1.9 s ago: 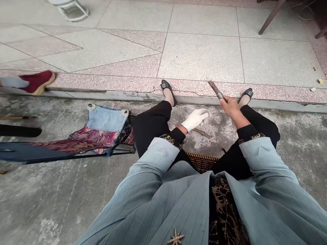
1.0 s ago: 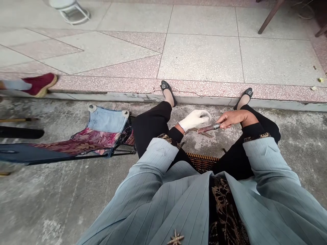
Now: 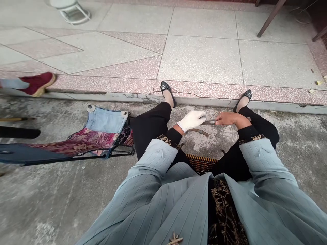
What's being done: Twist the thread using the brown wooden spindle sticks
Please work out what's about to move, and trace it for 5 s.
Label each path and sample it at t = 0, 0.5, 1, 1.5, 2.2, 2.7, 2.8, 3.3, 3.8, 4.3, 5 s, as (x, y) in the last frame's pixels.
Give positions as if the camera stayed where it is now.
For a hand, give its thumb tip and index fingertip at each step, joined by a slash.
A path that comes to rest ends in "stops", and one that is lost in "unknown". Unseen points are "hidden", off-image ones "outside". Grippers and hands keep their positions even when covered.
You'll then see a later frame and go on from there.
brown wooden spindle stick wound with grey thread: (216, 122) (222, 101) (218, 115) (216, 118) (221, 103) (214, 130) (215, 122) (217, 104) (217, 127) (217, 94) (213, 104)
left hand: (205, 119)/(206, 120) (207, 116)/(209, 118) (207, 122)/(208, 125) (206, 117)/(206, 119) (208, 119)/(207, 124) (205, 118)/(205, 120) (206, 117)/(206, 118) (208, 118)/(207, 119) (208, 121)/(205, 124) (205, 111)/(205, 115) (202, 94)/(200, 98)
right hand: (215, 123)/(216, 125) (220, 102)/(219, 105) (216, 117)/(219, 119) (216, 121)/(218, 124) (219, 104)/(220, 108) (217, 133)/(221, 134) (215, 125)/(218, 128) (215, 106)/(218, 109) (217, 130)/(221, 129) (215, 98)/(215, 99) (215, 107)/(214, 109)

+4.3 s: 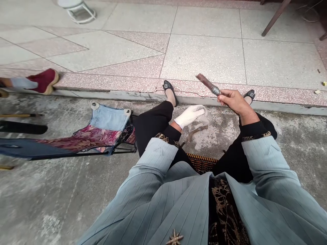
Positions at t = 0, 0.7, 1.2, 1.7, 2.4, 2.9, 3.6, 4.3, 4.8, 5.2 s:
brown wooden spindle stick wound with grey thread: (219, 94) (215, 104) (221, 76) (221, 87) (227, 78) (221, 89) (222, 83) (219, 112) (220, 89) (225, 80)
left hand: (207, 110)/(206, 115) (204, 94)/(202, 97) (208, 94)/(207, 101) (208, 97)/(207, 104) (209, 97)/(206, 104) (208, 99)/(206, 104) (206, 99)/(205, 104) (207, 107)/(206, 109) (208, 102)/(206, 107) (208, 94)/(208, 101)
right hand: (217, 98)/(217, 99) (217, 107)/(216, 109) (221, 77)/(220, 82) (221, 89)/(221, 93) (227, 76)/(227, 81) (221, 92)/(221, 94) (222, 85)/(221, 90) (220, 114)/(222, 116) (220, 91)/(217, 95) (225, 79)/(222, 83)

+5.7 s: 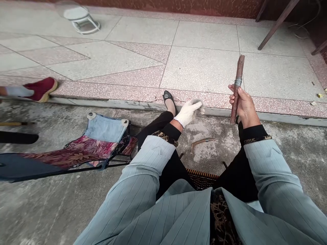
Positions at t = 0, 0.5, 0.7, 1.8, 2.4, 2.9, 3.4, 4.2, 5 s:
brown wooden spindle stick wound with grey thread: (237, 88) (228, 93) (214, 102) (223, 98) (221, 128) (227, 98) (223, 127) (225, 98) (228, 93)
right hand: (238, 87)/(232, 87) (228, 93)/(222, 93) (215, 101)/(209, 101) (221, 100)/(220, 105) (221, 131)/(224, 131) (225, 98)/(224, 100) (225, 129)/(222, 130) (228, 101)/(220, 99) (230, 95)/(224, 93)

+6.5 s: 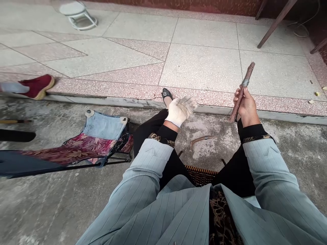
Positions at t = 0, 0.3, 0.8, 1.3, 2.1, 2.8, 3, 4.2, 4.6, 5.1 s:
brown wooden spindle stick wound with grey thread: (243, 91) (242, 90) (245, 92) (230, 93) (214, 105) (220, 136) (218, 118) (225, 100) (220, 101) (216, 108)
left hand: (179, 96)/(188, 98) (175, 95)/(182, 94) (171, 93)/(168, 84) (182, 104)/(184, 94) (206, 118)/(208, 120) (207, 127)/(208, 129) (208, 125)/(209, 126) (211, 123)/(213, 115) (207, 117)/(211, 117) (201, 113)/(205, 112)
right hand: (244, 84)/(242, 89) (243, 84)/(241, 88) (246, 84)/(244, 88) (230, 89)/(229, 93) (214, 106)/(214, 108) (223, 137)/(220, 137) (219, 121)/(214, 121) (223, 93)/(222, 99) (218, 99)/(217, 102) (213, 105)/(213, 107)

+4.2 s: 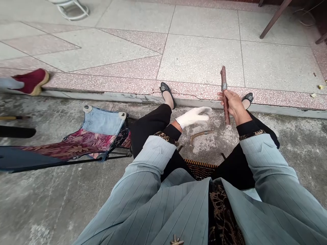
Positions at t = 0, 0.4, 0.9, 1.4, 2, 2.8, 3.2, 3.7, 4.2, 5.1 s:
brown wooden spindle stick wound with grey thread: (225, 94) (220, 95) (215, 103) (218, 100) (221, 97) (218, 100) (223, 97) (213, 101) (241, 96) (216, 104)
left hand: (210, 117)/(212, 110) (206, 112)/(210, 112) (200, 107)/(204, 107) (208, 110)/(209, 101) (196, 97)/(203, 106) (196, 104)/(196, 93) (198, 110)/(194, 113) unknown
right hand: (223, 87)/(222, 92) (217, 93)/(216, 96) (213, 99)/(213, 101) (217, 95)/(216, 97) (217, 93)/(218, 97) (214, 95)/(216, 99) (218, 95)/(220, 97) (209, 95)/(210, 98) (244, 89)/(241, 87) (211, 100)/(211, 103)

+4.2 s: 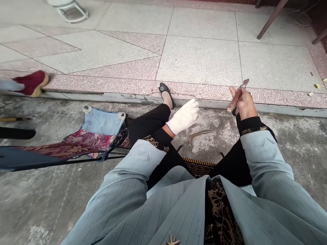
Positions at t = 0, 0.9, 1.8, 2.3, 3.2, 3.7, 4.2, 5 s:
brown wooden spindle stick wound with grey thread: (239, 95) (213, 103) (227, 75) (222, 108) (218, 74) (220, 77) (223, 76) (229, 78)
left hand: (200, 118)/(200, 121) (204, 107)/(207, 104) (206, 96)/(205, 102) (209, 100)/(207, 105) (208, 91)/(209, 80) (205, 91)/(210, 85) (208, 80)/(212, 87) (213, 92)/(217, 89)
right hand: (242, 88)/(238, 86) (208, 99)/(208, 102) (225, 75)/(225, 81) (221, 110)/(222, 112) (217, 72)/(213, 74) (219, 72)/(214, 76) (222, 72)/(220, 77) (226, 73)/(226, 77)

